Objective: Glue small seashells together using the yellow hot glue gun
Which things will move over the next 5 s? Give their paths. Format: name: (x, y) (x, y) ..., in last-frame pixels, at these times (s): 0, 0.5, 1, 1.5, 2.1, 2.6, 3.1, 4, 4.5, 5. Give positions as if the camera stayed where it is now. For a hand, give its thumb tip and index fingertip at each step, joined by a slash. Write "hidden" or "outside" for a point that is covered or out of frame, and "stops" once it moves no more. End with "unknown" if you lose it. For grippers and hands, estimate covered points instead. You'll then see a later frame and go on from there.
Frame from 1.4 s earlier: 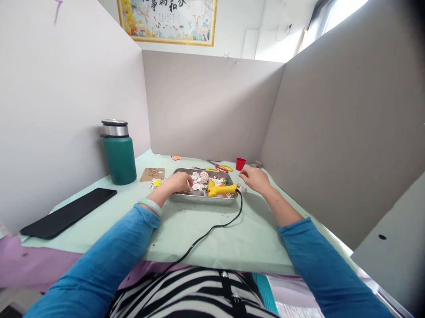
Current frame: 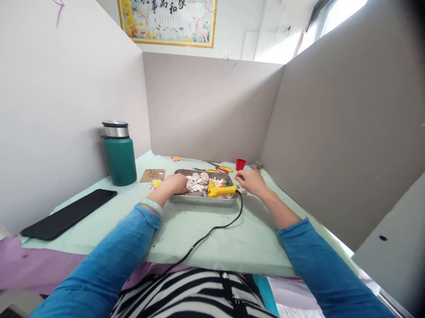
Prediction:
yellow hot glue gun: (218, 190) (218, 190) (216, 190) (215, 190) (227, 164) (224, 167) (225, 166) (226, 170) stops
left hand: (182, 191)/(184, 190) (185, 190)/(190, 186) (188, 187)/(189, 186) (194, 173)/(193, 171) (193, 180)/(194, 176) (186, 189)/(190, 190) (191, 181)/(193, 180) (195, 172)/(197, 169) (186, 183)/(190, 183) (180, 192)/(183, 189)
right hand: (237, 177)/(237, 180) (224, 179)/(225, 181) (219, 194)/(218, 188) (219, 196)/(216, 187) (224, 174)/(226, 174) (221, 176)/(220, 175) (222, 178)/(220, 175) (222, 179)/(219, 181) stops

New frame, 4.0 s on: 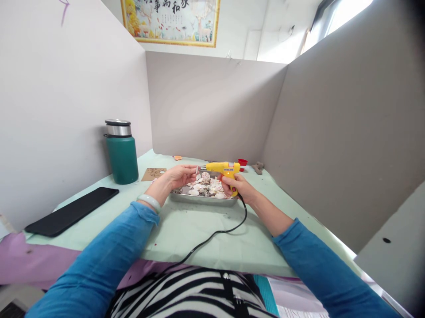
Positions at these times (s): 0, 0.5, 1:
left hand: (197, 171)/(199, 169) (188, 182)/(192, 182) (182, 191)/(184, 188)

